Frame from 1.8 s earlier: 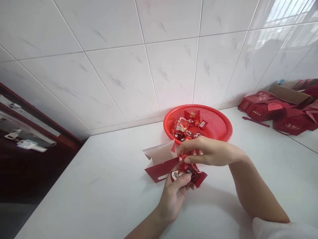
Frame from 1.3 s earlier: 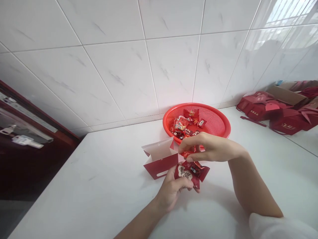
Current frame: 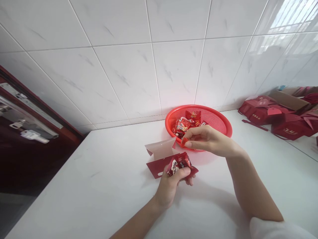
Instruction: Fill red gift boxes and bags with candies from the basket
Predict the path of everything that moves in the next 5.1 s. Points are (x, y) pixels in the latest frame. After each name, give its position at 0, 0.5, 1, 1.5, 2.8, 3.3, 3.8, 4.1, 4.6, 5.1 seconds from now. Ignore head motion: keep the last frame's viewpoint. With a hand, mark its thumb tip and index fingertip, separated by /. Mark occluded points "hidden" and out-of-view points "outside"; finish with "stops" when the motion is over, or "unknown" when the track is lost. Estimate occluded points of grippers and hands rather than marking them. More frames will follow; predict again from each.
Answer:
bunch of red wrapped candies: (181, 165) (181, 166) (180, 169) (191, 177) (189, 175) stops
orange-red candy with gold lettering: (186, 141) (186, 148) (181, 158) (195, 173) (192, 171) stops
left hand: (190, 167)/(191, 173) (190, 166)/(191, 171) (191, 164)/(191, 170) (202, 178)/(199, 186) (198, 175)/(197, 178) (199, 176)/(197, 177) (198, 175)/(197, 176) (197, 176)/(197, 182) (197, 175)/(198, 177) (196, 175)/(197, 178)
right hand: (185, 145)/(186, 150) (185, 155)/(184, 153) (177, 164)/(182, 161) (198, 120)/(200, 125) (187, 125)/(188, 124) (183, 128)/(183, 125) (186, 132)/(185, 127) (189, 123)/(189, 121) (179, 139)/(182, 134) (188, 146)/(187, 140)

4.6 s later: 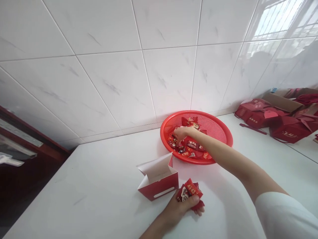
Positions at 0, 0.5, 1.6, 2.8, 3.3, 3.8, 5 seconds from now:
orange-red candy with gold lettering: (193, 189) (193, 189) (194, 192) (194, 198) stops
left hand: (199, 195)/(200, 195) (199, 195)/(200, 196) (203, 202)/(201, 197) (205, 209)/(201, 195) stops
right hand: (177, 149)/(179, 143) (186, 157)/(185, 150) (175, 148)/(176, 142) (176, 151)/(173, 143) (172, 135)/(174, 133) (175, 126)/(176, 125) (182, 144)/(183, 139)

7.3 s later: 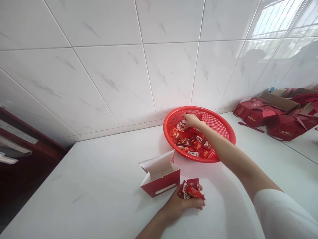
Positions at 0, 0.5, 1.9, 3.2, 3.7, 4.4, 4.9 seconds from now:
right hand: (181, 123)/(181, 120) (181, 123)/(182, 120) (179, 131)/(179, 129) (192, 126)/(193, 125) (192, 128)/(192, 126) (194, 130)/(193, 128) (191, 120)/(191, 117)

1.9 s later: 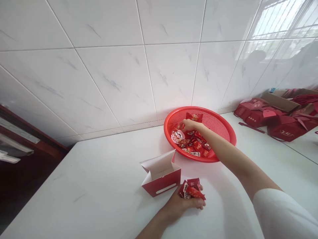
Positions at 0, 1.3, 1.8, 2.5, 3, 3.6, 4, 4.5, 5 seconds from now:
right hand: (180, 131)/(180, 129) (192, 126)/(193, 125) (192, 128)/(193, 126) (195, 131)/(194, 129) (191, 120)/(192, 117) (191, 124)/(188, 120) (190, 132)/(189, 132) (187, 127)/(188, 125) (184, 128)/(185, 128)

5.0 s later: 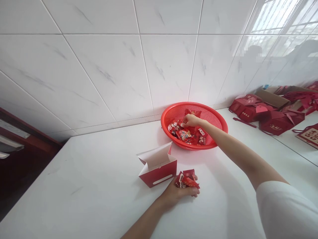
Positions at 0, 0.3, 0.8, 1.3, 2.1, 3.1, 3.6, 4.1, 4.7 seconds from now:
bunch of red wrapped candies: (186, 179) (187, 179) (187, 179) (184, 180) (179, 182) (179, 182) (179, 181) stops
red candy with round white label: (183, 124) (184, 113) (192, 166) (197, 176) (191, 176) stops
orange-red candy with gold lettering: (191, 183) (191, 182) (189, 180) (183, 179) stops
left hand: (201, 191)/(196, 180) (200, 191)/(196, 180) (200, 187)/(197, 180) (194, 183)/(195, 182) (189, 177)/(190, 177) (189, 178)/(191, 176) (189, 178)/(191, 177) (189, 181)/(190, 179) (191, 180)/(192, 178)
right hand: (180, 123)/(182, 123) (180, 115)/(184, 114) (192, 169)/(191, 168) (195, 178)/(194, 177) (190, 180)/(194, 181) (193, 170)/(196, 176) (192, 170)/(196, 175) (191, 171)/(194, 175) (192, 168)/(195, 173)

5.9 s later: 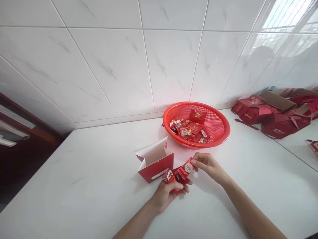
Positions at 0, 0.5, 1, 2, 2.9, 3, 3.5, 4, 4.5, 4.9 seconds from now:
bunch of red wrapped candies: (175, 178) (176, 181) (175, 182) (177, 183) (176, 186) (172, 189) (104, 172) (131, 174) (130, 168) (119, 168)
red candy with round white label: (188, 167) (190, 166) (190, 176) hidden hidden hidden hidden hidden hidden hidden
orange-red candy with gold lettering: (174, 185) (178, 188) (178, 189) (178, 189) (178, 196) (176, 194) (114, 180) (137, 180) (156, 157) (174, 148)
dark red wrapped candy: hidden hidden hidden (181, 177) (184, 183) (178, 165) hidden hidden hidden hidden
left hand: (184, 186)/(188, 178) (184, 178)/(189, 175) (185, 178)/(189, 179) (189, 183)/(188, 180) (193, 194)/(197, 183) (193, 197)/(197, 181) (132, 164)/(140, 158) (134, 154)/(158, 155) (134, 149)/(153, 147) (125, 146)/(142, 147)
right hand: (190, 160)/(192, 166) (192, 160)/(194, 166) (191, 170)/(189, 170) (165, 150)/(160, 155) (183, 177)/(186, 184) (182, 159)/(184, 164) (161, 150)/(158, 154) (149, 177)/(146, 170) (153, 164)/(158, 158) (160, 149)/(161, 149)

